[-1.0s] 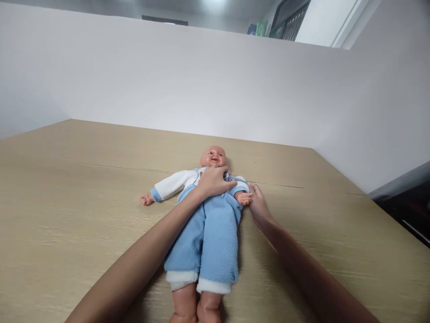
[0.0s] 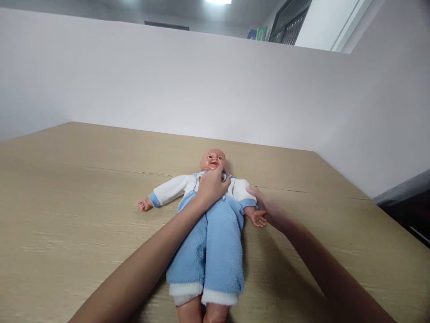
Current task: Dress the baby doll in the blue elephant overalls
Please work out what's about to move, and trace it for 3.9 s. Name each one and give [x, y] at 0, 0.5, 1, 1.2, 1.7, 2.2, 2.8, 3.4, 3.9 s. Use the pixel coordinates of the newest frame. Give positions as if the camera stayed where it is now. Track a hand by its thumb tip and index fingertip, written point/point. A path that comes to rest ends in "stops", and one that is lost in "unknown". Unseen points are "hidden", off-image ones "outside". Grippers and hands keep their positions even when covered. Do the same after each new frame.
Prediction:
left hand: [228, 177]/[227, 175] [230, 177]/[228, 175] [230, 176]/[226, 173] [235, 176]/[231, 172] [244, 195]/[238, 197] [244, 195]/[239, 192] [246, 196]/[246, 187] [244, 187]/[244, 178] [215, 161]/[214, 154]
right hand: [244, 195]/[240, 189] [263, 207]/[266, 199] [261, 210]/[262, 197] [244, 208]/[239, 210] [244, 198]/[243, 203] [242, 206]/[244, 200] [257, 210]/[261, 194] [249, 210]/[249, 197] [225, 187]/[219, 189]

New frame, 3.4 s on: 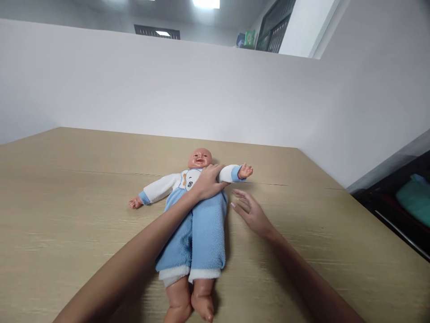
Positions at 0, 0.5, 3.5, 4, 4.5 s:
baby doll in white top: [197, 205] [192, 201] hidden [175, 188] [185, 193]
blue elephant overalls: [194, 223] [188, 220] hidden [170, 202] [183, 211]
left hand: [228, 182]/[229, 174] [200, 159]/[200, 153] unknown
right hand: [233, 203]/[234, 192] [210, 183]/[205, 185] [201, 198]/[200, 193] [229, 208]/[231, 208] [226, 210]/[227, 210]

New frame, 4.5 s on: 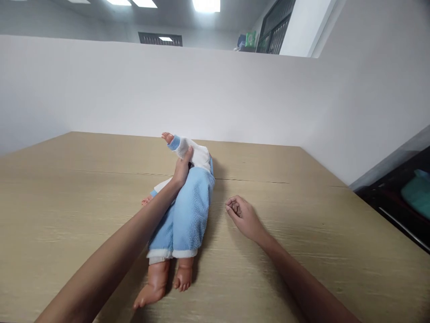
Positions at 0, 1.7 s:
baby doll in white top: [188, 191] outside
blue elephant overalls: [187, 208] outside
left hand: [191, 149]/[196, 148] outside/[183, 280]
right hand: [228, 206]/[228, 207] outside/[299, 252]

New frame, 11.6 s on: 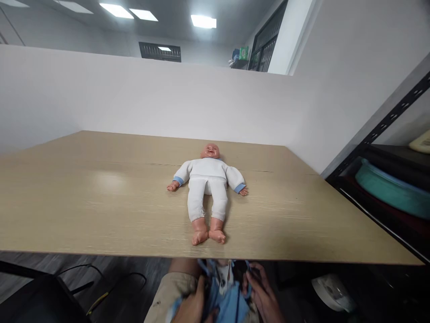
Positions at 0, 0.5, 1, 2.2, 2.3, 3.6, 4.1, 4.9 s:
blue elephant overalls: [224, 296] [220, 279] [212, 241] [215, 174] [216, 172] [219, 168] [222, 182] [206, 207]

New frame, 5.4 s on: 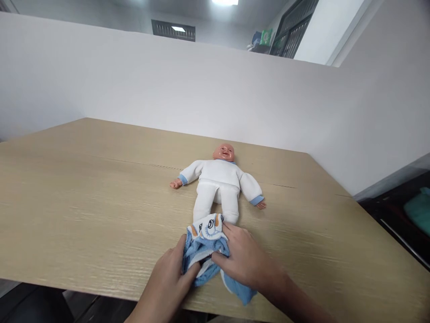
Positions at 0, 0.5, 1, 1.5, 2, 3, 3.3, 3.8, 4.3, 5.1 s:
blue elephant overalls: [212, 251] [211, 250] [214, 229] [219, 233] [229, 237] [232, 234] [228, 238] [229, 237] [228, 233] [227, 226]
left hand: [197, 258]/[196, 236] [195, 255]/[194, 235] [193, 223]/[198, 213] [189, 227]/[194, 207] [228, 222]/[228, 210] [227, 230]/[231, 227] [220, 233]/[231, 229] [234, 215]/[238, 217] [217, 231]/[230, 224] [220, 227]/[235, 219]
right hand: [216, 253]/[212, 243] [216, 259]/[209, 235] [218, 235]/[213, 229] [233, 232]/[223, 212] [248, 231]/[229, 208] [252, 208]/[238, 205] [252, 242]/[232, 234] [250, 225]/[236, 230] [248, 226]/[231, 225] [243, 227]/[234, 217]

